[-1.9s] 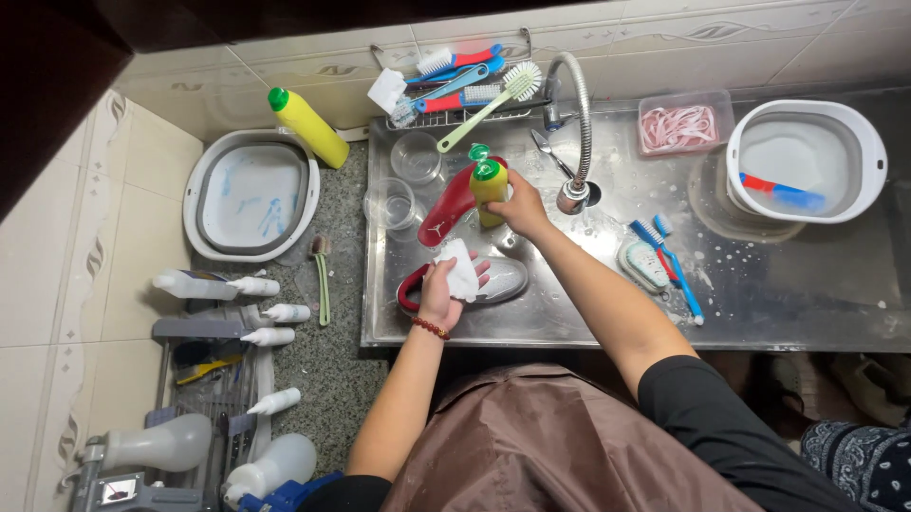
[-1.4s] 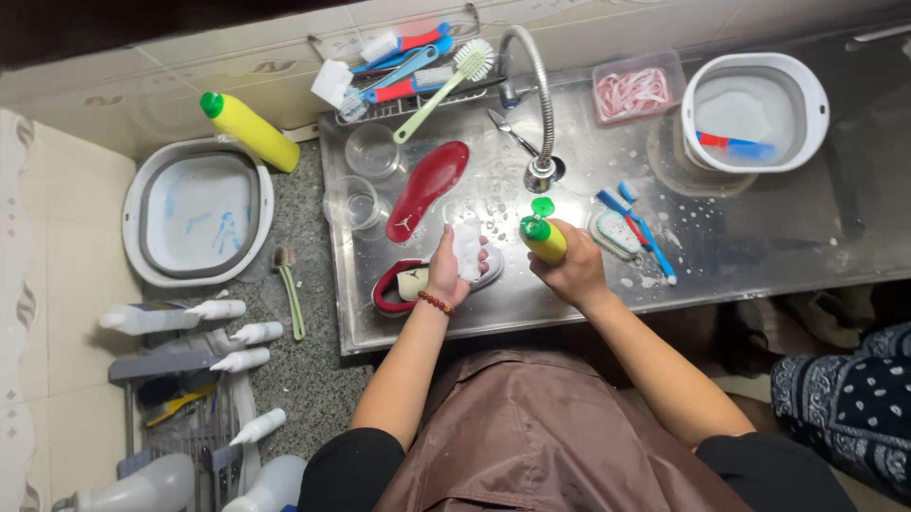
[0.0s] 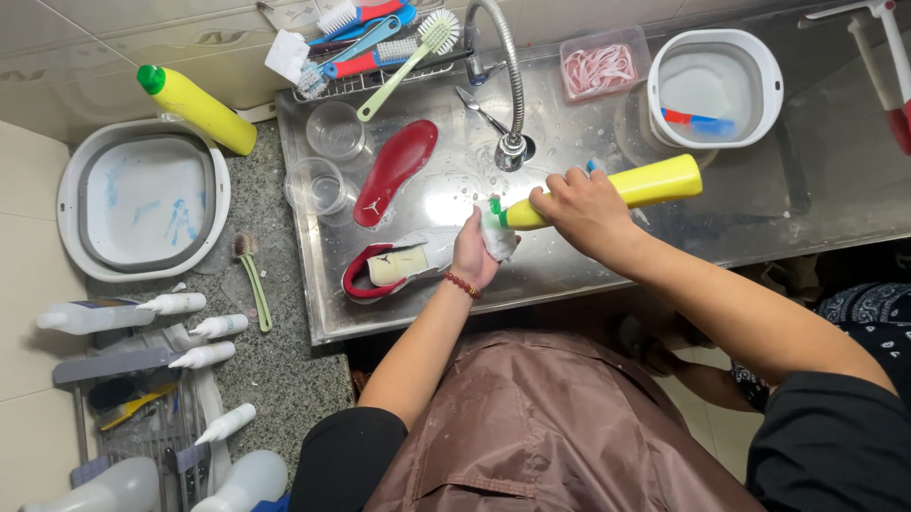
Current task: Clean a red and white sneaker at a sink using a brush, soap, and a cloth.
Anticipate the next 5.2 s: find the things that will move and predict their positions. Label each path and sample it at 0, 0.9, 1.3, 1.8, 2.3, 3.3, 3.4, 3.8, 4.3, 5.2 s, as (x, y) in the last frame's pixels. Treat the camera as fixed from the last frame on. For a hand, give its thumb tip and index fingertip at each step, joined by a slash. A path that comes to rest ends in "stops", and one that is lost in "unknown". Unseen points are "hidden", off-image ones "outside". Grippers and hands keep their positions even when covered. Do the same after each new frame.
yellow bottle with green cap: (605, 193) (610, 211) (625, 164) (569, 65) (574, 54) (550, 55) (568, 47) (575, 33) (581, 41) (560, 43)
white cleaning cloth: (497, 236) (499, 228) (490, 227) (464, 254) (471, 241) (470, 253) (470, 257) (471, 251) (476, 240) (498, 232)
left hand: (474, 207)/(501, 199) (474, 204)/(502, 192) (466, 205)/(493, 199) (432, 235)/(460, 224) (444, 224)/(471, 211) (444, 236)/(464, 226) (444, 235)/(465, 227) (443, 231)/(463, 223) (453, 229)/(474, 215) (475, 221)/(492, 209)
right hand: (557, 208)/(550, 201) (575, 217)/(558, 191) (596, 169)/(619, 135) (553, 60)/(571, 41) (568, 43)/(587, 26) (527, 62)/(546, 46) (549, 40)/(570, 25) (559, 23)/(583, 1) (563, 49)/(605, 9) (494, 264)/(488, 231)

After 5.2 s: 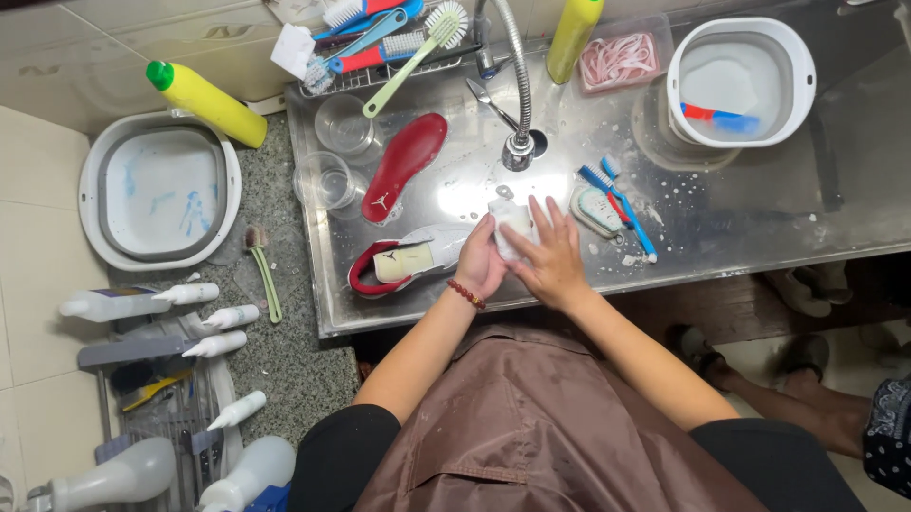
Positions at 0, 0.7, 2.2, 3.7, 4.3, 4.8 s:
white cleaning cloth: (512, 230) (552, 252) (609, 239) (535, 230) (515, 219) (546, 231)
red and white sneaker: (419, 259) (430, 251) (476, 252) (487, 255) (491, 254) (496, 250)
left hand: (489, 218)/(508, 206) (420, 231)/(417, 230) (474, 268)/(487, 258) (513, 266)/(518, 263) (523, 253)/(529, 244) (521, 243)/(531, 228)
right hand: (507, 263)/(502, 229) (559, 237)/(545, 232) (637, 219)/(599, 215) (546, 245)/(546, 232) (527, 246)/(525, 227) (552, 243)/(548, 226)

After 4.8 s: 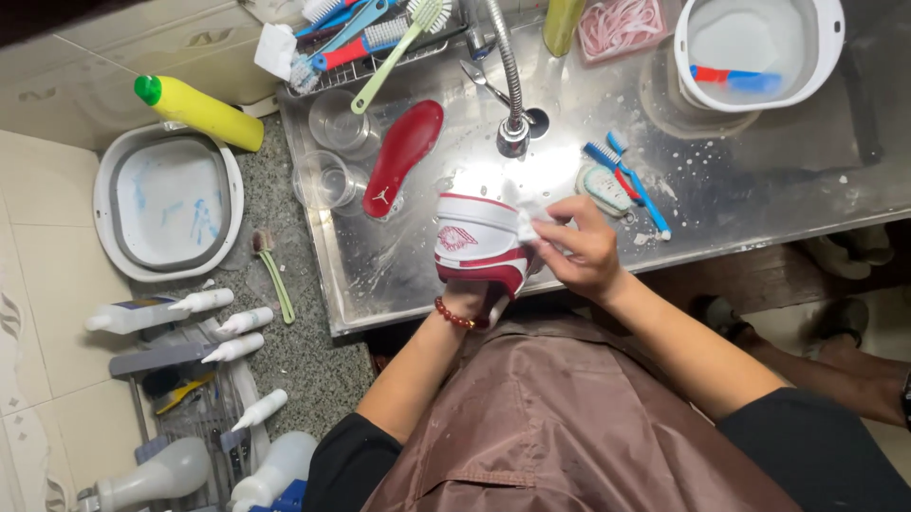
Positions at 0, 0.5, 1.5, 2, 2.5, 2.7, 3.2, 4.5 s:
white cleaning cloth: (530, 222) (501, 210) (497, 208) (531, 204) (539, 223) (546, 213) (555, 205) (508, 252)
red and white sneaker: (480, 245) (475, 242) (475, 241) (498, 242) (506, 250) (508, 239) (517, 248) (475, 256)
left hand: (509, 233)/(519, 216) (498, 229)/(510, 216) (503, 234)/(511, 223) (542, 230)/(534, 222) (546, 240)/(543, 236) (542, 241)/(543, 239) (530, 285)/(537, 271) (498, 247)/(506, 243)
right hand: (537, 234)/(531, 217) (512, 237)/(511, 219) (508, 233)/(505, 216) (545, 229)/(538, 212) (550, 241)/(541, 222) (549, 233)/(551, 220) (557, 221)/(555, 207) (521, 260)/(517, 249)

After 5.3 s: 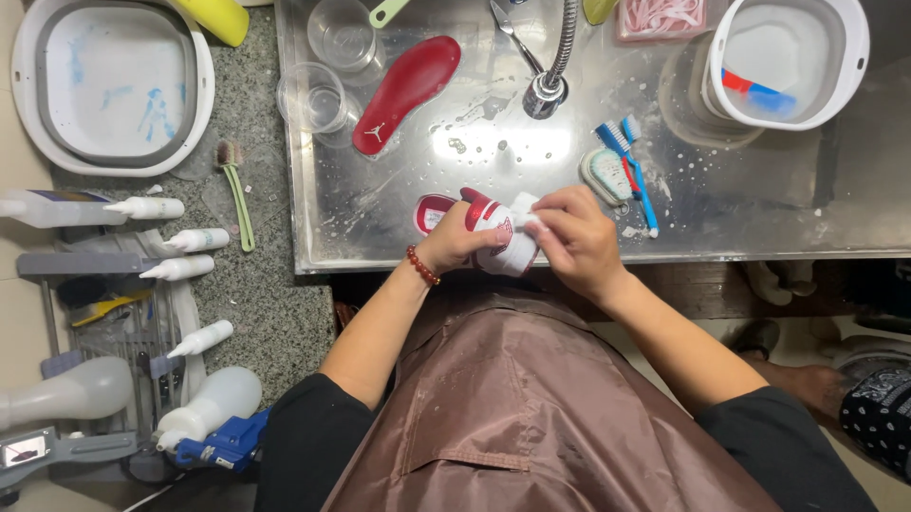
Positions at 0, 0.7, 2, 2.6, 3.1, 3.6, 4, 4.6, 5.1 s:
white cleaning cloth: (524, 215) (508, 216) (511, 234) (544, 213) (523, 232) (522, 214) (518, 227) (519, 213) (524, 214)
left hand: (502, 240)/(508, 234) (480, 254)/(480, 244) (495, 249)/(495, 227) (441, 194)/(499, 233) (436, 184)/(509, 222) (482, 250)/(500, 229) (499, 252)/(501, 229) (496, 246)/(499, 223) (491, 244)/(492, 218)
right hand: (535, 229)/(534, 224) (523, 222)/(518, 221) (523, 252)/(518, 240) (559, 227)/(552, 226) (545, 242)/(541, 230) (538, 247)/(533, 233) (537, 235)/(533, 228) (542, 226)/(533, 220) (545, 211)/(529, 213)

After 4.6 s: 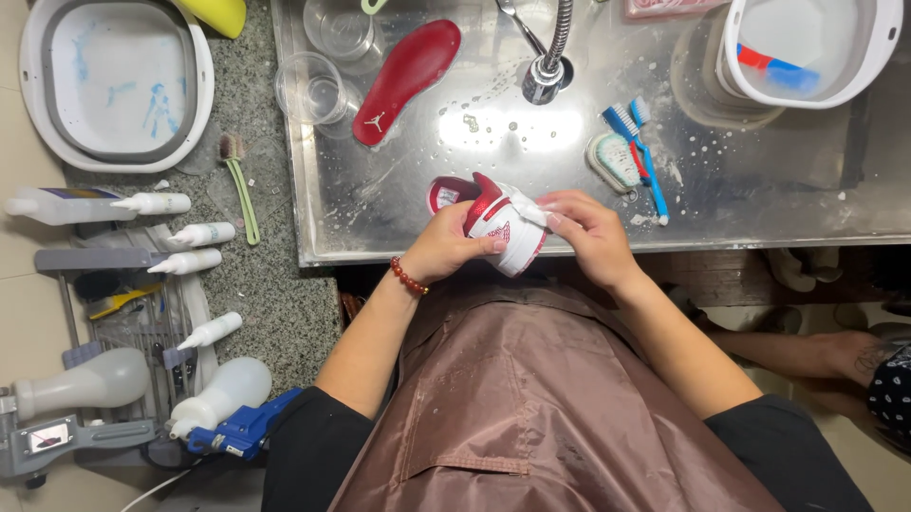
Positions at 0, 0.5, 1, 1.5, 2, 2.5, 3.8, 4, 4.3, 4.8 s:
white cleaning cloth: (527, 209) (532, 208) (541, 206) (513, 201) (516, 220) (513, 238) (472, 237) (463, 242) (464, 254) (495, 218)
red and white sneaker: (494, 223) (489, 223) (487, 220) (482, 217) (482, 221) (485, 216) (456, 227) (452, 227) (454, 226) (463, 228)
left hand: (503, 244)/(506, 219) (497, 242)/(499, 214) (496, 241)/(494, 219) (492, 236)/(494, 212) (495, 241)/(497, 216) (497, 236)/(506, 214) (439, 258)/(447, 232) (437, 263)/(445, 237) (439, 265)/(446, 243) (447, 268)/(452, 250)
right hand: (551, 222)/(542, 216) (555, 205)/(539, 207) (569, 202)/(559, 195) (529, 215)/(524, 206) (529, 232)/(526, 229) (522, 247)/(521, 234) (489, 249)/(482, 243) (486, 248)/(481, 243) (486, 254)/(480, 248) (498, 233)/(496, 230)

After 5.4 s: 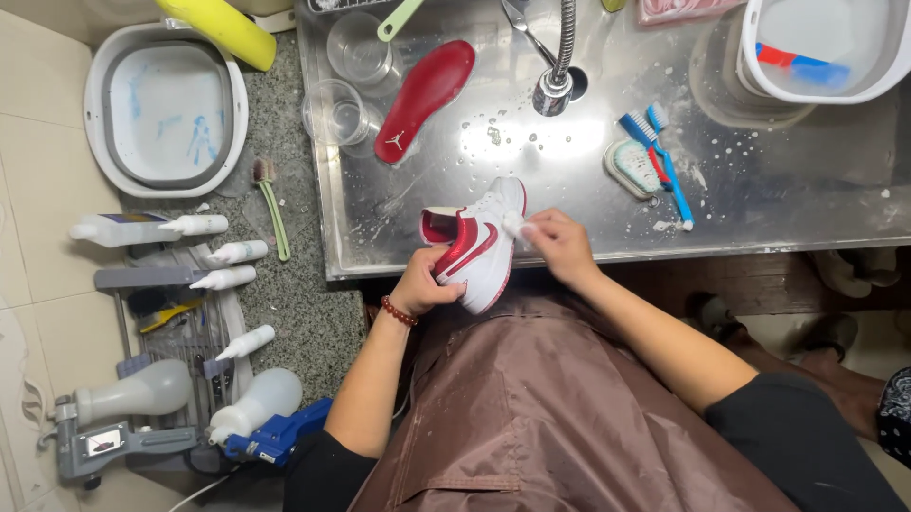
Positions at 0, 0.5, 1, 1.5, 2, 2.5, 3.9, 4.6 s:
white cleaning cloth: (515, 228) (545, 232) (516, 235) (514, 240) (516, 248) (522, 262) (523, 268) (527, 259)
red and white sneaker: (480, 245) (478, 239) (476, 240) (472, 241) (479, 242) (492, 236) (500, 221) (495, 212)
left hand: (460, 286)/(469, 263) (456, 285)/(465, 259) (451, 281)/(462, 253) (451, 279)/(462, 253) (466, 279)/(474, 256) (496, 270)/(501, 245) (510, 240)/(513, 221) (515, 230)/(517, 217)
right hand: (525, 236)/(521, 234) (564, 222)/(530, 209) (532, 235)/(522, 224) (532, 239)/(512, 232) (536, 254)/(511, 242) (545, 266)/(523, 251) (525, 286)/(518, 279) (558, 259)/(536, 242)

